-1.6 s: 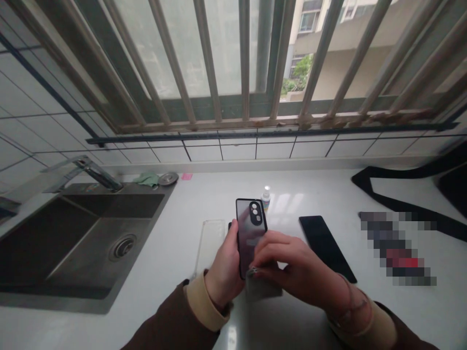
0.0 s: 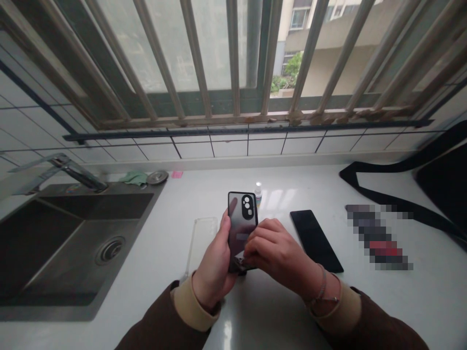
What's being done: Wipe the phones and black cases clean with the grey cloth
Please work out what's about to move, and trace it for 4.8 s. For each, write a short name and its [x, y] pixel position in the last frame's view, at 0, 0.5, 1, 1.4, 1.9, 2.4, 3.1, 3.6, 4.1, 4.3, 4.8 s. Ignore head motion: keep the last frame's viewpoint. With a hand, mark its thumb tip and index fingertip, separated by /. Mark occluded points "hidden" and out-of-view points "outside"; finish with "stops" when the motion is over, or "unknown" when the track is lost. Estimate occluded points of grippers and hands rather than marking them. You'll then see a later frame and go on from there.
grey cleaning cloth: [242, 261] [269, 219] [243, 255] [249, 240] [276, 208] [291, 229] [280, 233] [260, 247] [268, 228] [263, 230] [250, 253]
black translucent phone case: [243, 231] [258, 247] [234, 229] [251, 237] [252, 237] [264, 237] [242, 232] [252, 251] [252, 273] [259, 279] [247, 246]
left hand: [231, 213]/[255, 209] [250, 233]/[258, 218] [223, 217]/[225, 200] [242, 223]/[250, 210] [244, 222]/[254, 214] [263, 257]/[272, 225] [229, 213]/[247, 211] [251, 225]/[255, 227] [259, 237]/[268, 264] [274, 252]/[276, 263] [237, 221]/[259, 232]
right hand: [241, 256]/[248, 258] [274, 210]/[279, 216] [248, 248]/[252, 248] [256, 231]/[260, 239] [287, 208]/[293, 213] [288, 212]/[291, 217] [290, 231]/[289, 228] [262, 234]/[269, 236] [273, 215]/[278, 218] [267, 219]/[273, 221] [251, 242]/[256, 245]

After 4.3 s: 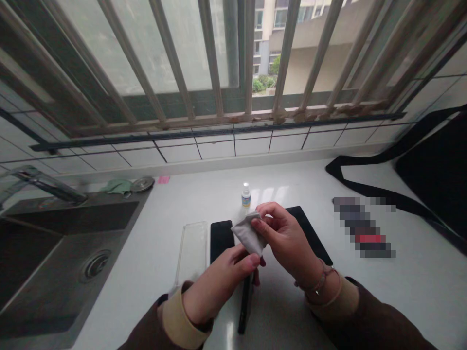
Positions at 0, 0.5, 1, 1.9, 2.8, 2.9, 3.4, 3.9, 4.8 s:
grey cleaning cloth: [249, 233] [237, 258] [226, 286] [262, 222] [268, 206] [262, 215] [247, 232] [245, 232] [260, 213]
black translucent phone case: [247, 284] [234, 250] [242, 252] [256, 256] [239, 242] [236, 239] [234, 237] [233, 238] [251, 257]
left hand: [261, 255]/[265, 265] [223, 225]/[247, 235] unknown
right hand: [253, 221]/[259, 222] [238, 247]/[243, 249] [230, 270]/[231, 271] [266, 209]/[270, 214] [276, 196]/[276, 191] [264, 210]/[266, 197] [243, 229]/[249, 214] [247, 221]/[248, 224] [265, 204]/[264, 207]

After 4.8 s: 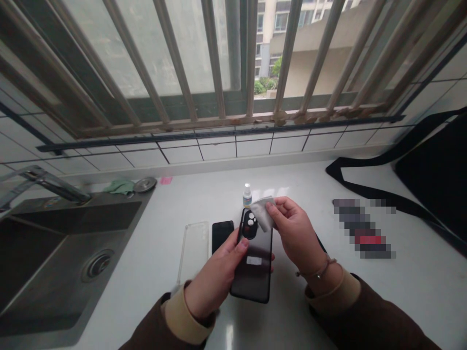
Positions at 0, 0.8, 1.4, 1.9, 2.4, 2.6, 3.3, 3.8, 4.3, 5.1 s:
grey cleaning cloth: [262, 213] [234, 290] [251, 229] [259, 215] [237, 265] [244, 242] [257, 231] [279, 212] [282, 206] [283, 203]
black translucent phone case: [253, 256] [232, 238] [246, 256] [253, 261] [233, 235] [242, 246] [263, 251] [262, 250] [257, 248] [257, 248]
dark grey phone with barcode sticker: [308, 235] [308, 235] [308, 235] [308, 235] [308, 235] [308, 235] [308, 235] [308, 235] [300, 253] [275, 267]
left hand: [249, 236]/[255, 229] [231, 223]/[228, 209] [243, 228]/[250, 217] [265, 269]/[259, 228] [222, 219]/[245, 220] [235, 226]/[244, 220] [274, 303]/[270, 275] [270, 291]/[270, 269] [270, 289]/[270, 269] [264, 260]/[283, 247]
right hand: [267, 205]/[266, 207] [241, 282]/[239, 274] [258, 219]/[257, 220] [266, 207]/[267, 215] [239, 257]/[242, 257] [248, 230]/[248, 231] [262, 222]/[261, 226] [286, 208]/[287, 209] [288, 203]/[287, 204] [289, 195]/[287, 204]

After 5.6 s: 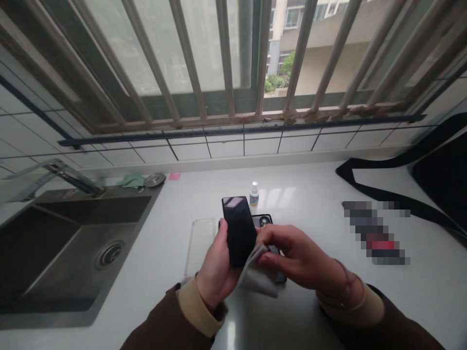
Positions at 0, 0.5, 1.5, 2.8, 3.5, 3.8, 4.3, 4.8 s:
grey cleaning cloth: [257, 273] [248, 245] [258, 225] [249, 239] [254, 229] [243, 247] [263, 224] [255, 232]
dark grey phone with barcode sticker: [241, 233] [254, 244] [259, 258] [248, 237] [263, 247] [261, 247] [258, 240] [261, 241]
left hand: [228, 219]/[258, 224] [240, 226]/[265, 233] [247, 232]/[273, 242] [230, 219]/[250, 220] [237, 227]/[256, 223] [233, 225]/[259, 223] [227, 218]/[253, 220] unknown
right hand: [255, 258]/[259, 255] [252, 232]/[256, 234] [266, 217]/[272, 225] [254, 231]/[260, 236] [264, 221]/[268, 226] [252, 235]/[255, 241] [268, 231]/[270, 234] [260, 223]/[265, 228]

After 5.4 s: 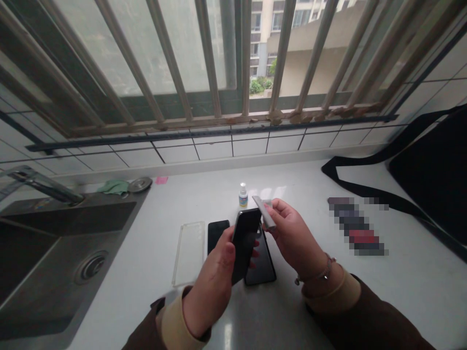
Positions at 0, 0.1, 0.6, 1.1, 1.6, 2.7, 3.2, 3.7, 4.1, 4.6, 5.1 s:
grey cleaning cloth: [263, 211] [266, 218] [236, 279] [259, 222] [258, 222] [240, 291] [239, 248] [248, 230] [256, 223] [236, 277] [232, 289]
dark grey phone with barcode sticker: [244, 245] [241, 246] [229, 240] [247, 267] [245, 272] [230, 245] [242, 260] [241, 267] [233, 256] [224, 246] [225, 249]
left hand: [234, 241]/[250, 230] [223, 229]/[248, 230] [222, 222]/[234, 225] [245, 234]/[258, 234] [248, 236]/[255, 234] [218, 222]/[247, 230] [229, 232]/[249, 240] [236, 238]/[256, 251] [226, 226]/[251, 233] [209, 222]/[238, 223] [210, 224]/[239, 226]
right hand: [260, 207]/[266, 217] [257, 210]/[262, 219] [238, 270]/[251, 264] [265, 213]/[272, 219] [258, 209]/[265, 221] [244, 295]/[253, 278] [239, 239]/[247, 242] [251, 219]/[258, 226] [261, 226]/[268, 229] [236, 272]/[244, 270] [229, 286]/[236, 280]

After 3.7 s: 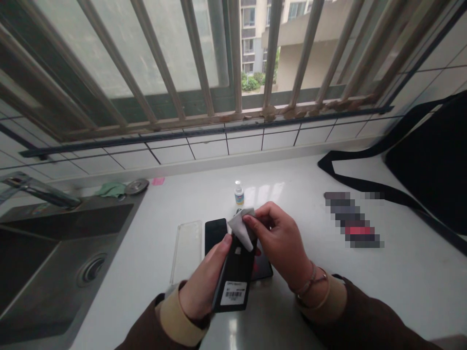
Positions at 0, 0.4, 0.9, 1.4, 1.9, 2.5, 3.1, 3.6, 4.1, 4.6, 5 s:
grey cleaning cloth: [242, 228] [249, 221] [230, 275] [226, 287] [225, 286] [245, 223] [225, 260] [252, 220] [205, 301] [246, 220] [238, 246]
dark grey phone with barcode sticker: [236, 264] [228, 254] [218, 245] [220, 248] [219, 248] [234, 260] [232, 254] [237, 264] [218, 244] [238, 261] [223, 245]
left hand: [231, 236]/[251, 249] [221, 225]/[246, 231] [203, 221]/[233, 221] [204, 224]/[234, 225] [204, 224]/[234, 228] [225, 229]/[252, 236] [224, 228]/[238, 229] [232, 236]/[251, 233] [207, 223]/[231, 227] [229, 229]/[250, 235] [214, 223]/[237, 225]
right hand: [245, 217]/[253, 224] [253, 224]/[262, 227] [230, 270]/[238, 268] [223, 284]/[230, 278] [222, 283]/[231, 272] [252, 215]/[258, 221] [233, 258]/[238, 257] [260, 211]/[266, 218] [215, 296]/[221, 297] [252, 211]/[257, 219] [246, 252]/[248, 256]

